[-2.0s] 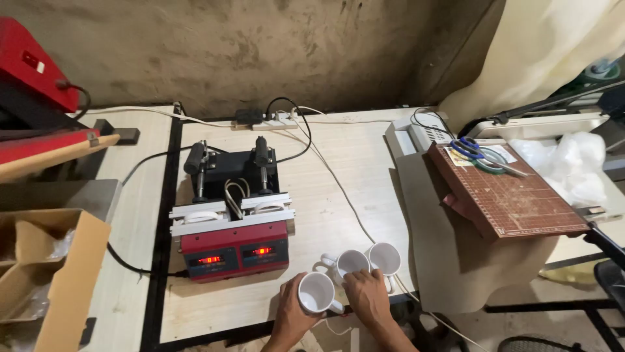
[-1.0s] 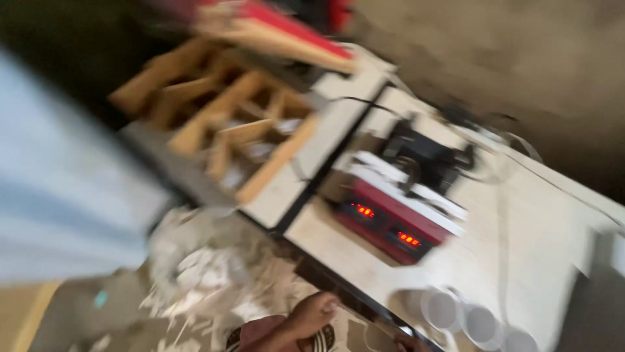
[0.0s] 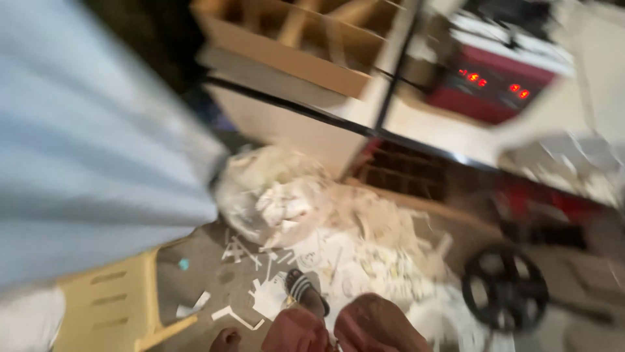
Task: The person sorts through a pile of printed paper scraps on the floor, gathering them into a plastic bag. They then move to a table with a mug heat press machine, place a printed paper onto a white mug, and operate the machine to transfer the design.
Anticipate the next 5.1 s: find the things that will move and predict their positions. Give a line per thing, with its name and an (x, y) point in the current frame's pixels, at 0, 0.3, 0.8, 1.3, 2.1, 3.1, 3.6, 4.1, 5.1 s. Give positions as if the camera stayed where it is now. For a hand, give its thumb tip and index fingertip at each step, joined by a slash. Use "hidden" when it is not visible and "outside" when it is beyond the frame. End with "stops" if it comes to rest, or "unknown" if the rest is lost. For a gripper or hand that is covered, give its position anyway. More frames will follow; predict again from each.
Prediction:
small paper scrap with yellow print: hidden hidden hidden hidden hidden outside outside (407, 318) hidden
left hand: (245, 331)/(242, 325) (265, 319)/(262, 313) outside outside outside/(311, 347) outside unknown
right hand: (376, 348)/(374, 341) outside outside outside outside outside outside (405, 326)/(405, 327) (451, 342)/(452, 342)

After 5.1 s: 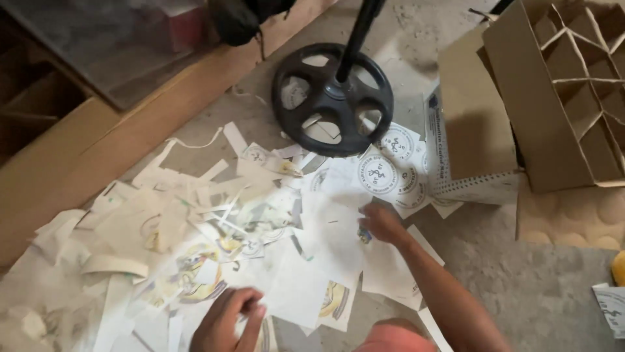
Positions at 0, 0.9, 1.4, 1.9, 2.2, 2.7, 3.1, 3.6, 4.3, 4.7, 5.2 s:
paper sheet with round black seal: (378, 174) (378, 174) (387, 157) (331, 185) (276, 229) (258, 240) (258, 240) (258, 240) hidden hidden hidden
right hand: (360, 221)/(363, 214) (390, 175)/(423, 167) (396, 170)/(416, 155) (348, 187)/(341, 174) (301, 222)/(291, 206) (317, 252)/(319, 230) (281, 266)/(294, 244) (294, 224)/(310, 200) (291, 235)/(301, 241) (309, 200)/(311, 188) (293, 166)/(291, 158)

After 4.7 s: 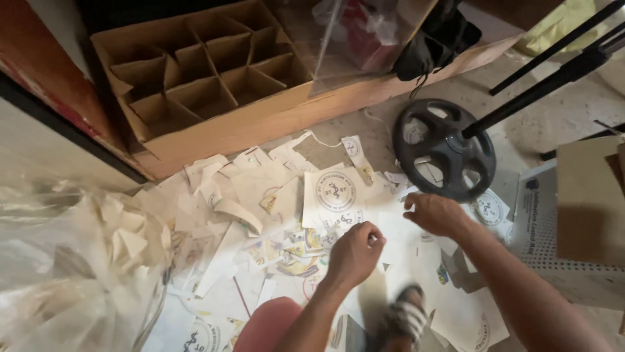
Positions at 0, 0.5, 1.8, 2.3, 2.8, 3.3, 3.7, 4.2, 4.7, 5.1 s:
bunch of printed paper scraps: (357, 158) (357, 158) (257, 190) (293, 166) (278, 175) (285, 180) (281, 172) (271, 180) (269, 176) (272, 168)
left hand: (381, 240)/(374, 238) (301, 226)/(295, 224) (255, 190)/(259, 191) (274, 177)/(273, 178) (265, 181)/(265, 175) (274, 187)/(276, 179) (278, 187)/(272, 181) (265, 188)/(260, 183) (264, 185)/(258, 177) (272, 178)/(266, 177)
right hand: (402, 216)/(405, 207) (380, 186)/(379, 179) (332, 174)/(335, 160) (324, 169)/(322, 167) (330, 219)/(324, 212) (335, 174)/(332, 163) (301, 208)/(290, 200) (333, 211)/(319, 186) (335, 158)/(333, 152) (289, 199)/(284, 181)

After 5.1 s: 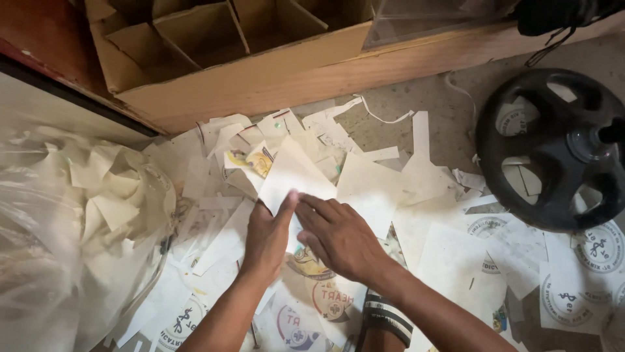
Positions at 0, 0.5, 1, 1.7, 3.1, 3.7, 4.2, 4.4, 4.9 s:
bunch of printed paper scraps: (293, 181) (286, 190) (294, 188) (280, 187) (271, 193) (263, 200) (260, 199) (262, 197) (288, 185)
left hand: (290, 196)/(288, 186) (279, 204)/(274, 189) (288, 200)/(288, 189) (274, 201)/(268, 183) (264, 211)/(256, 190) (255, 217)/(248, 200) (256, 214)/(249, 196) (257, 214)/(249, 196) (289, 195)/(292, 186)
right hand: (306, 230)/(304, 202) (399, 198)/(408, 170) (363, 184)/(370, 177) (343, 257)/(340, 236) (359, 198)/(365, 187) (369, 156)/(359, 133) (348, 168)/(347, 138) (354, 166)/(350, 145) (315, 196)/(314, 173)

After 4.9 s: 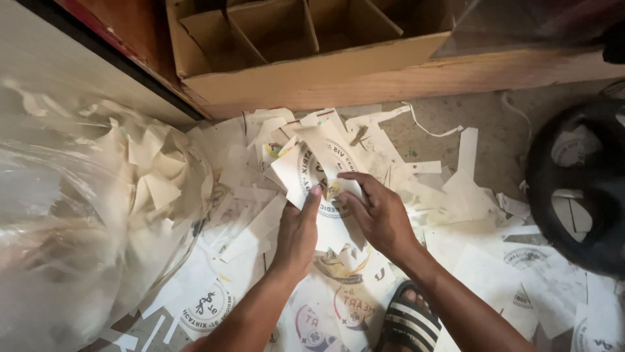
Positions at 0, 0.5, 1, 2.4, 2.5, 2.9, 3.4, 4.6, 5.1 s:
bunch of printed paper scraps: (317, 181) (326, 171) (325, 188) (242, 150) (229, 144) (214, 140) (213, 139) (247, 143) (251, 140)
left hand: (318, 191)/(319, 181) (334, 191)/(322, 171) (306, 198)/(298, 179) (238, 166)/(236, 155) (223, 161)/(219, 149) (206, 151)/(194, 140) (212, 155)/(207, 142) (251, 162)/(238, 142) (254, 161)/(240, 139)
right hand: (345, 196)/(347, 173) (355, 222)/(343, 176) (378, 218)/(383, 202) (285, 161)/(287, 147) (296, 141)/(303, 135) (296, 207)/(289, 177) (296, 150)/(298, 140) (368, 161)/(384, 131) (356, 175)/(369, 144)

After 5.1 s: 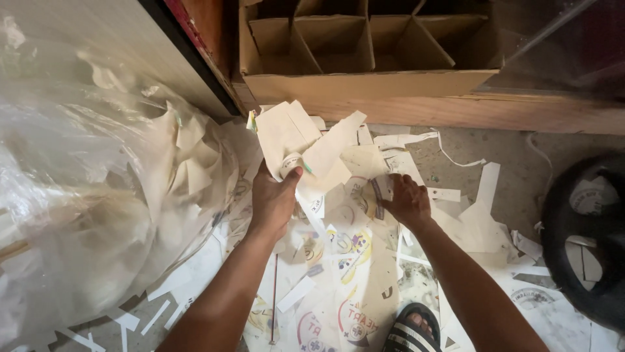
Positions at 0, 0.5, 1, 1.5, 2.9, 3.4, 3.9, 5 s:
left hand: (302, 170)/(289, 146) (305, 168)/(293, 147) (315, 169)/(302, 151) (303, 173)/(300, 161) (309, 174)/(302, 158) (307, 174)/(303, 159) (296, 178)/(288, 155) (301, 177)/(296, 155)
right hand: (378, 198)/(396, 170) (396, 188)/(401, 188) (400, 165)/(399, 160) (335, 195)/(325, 187) (394, 195)/(395, 189) (330, 196)/(323, 190) (367, 246)/(379, 223) (372, 230)/(381, 225)

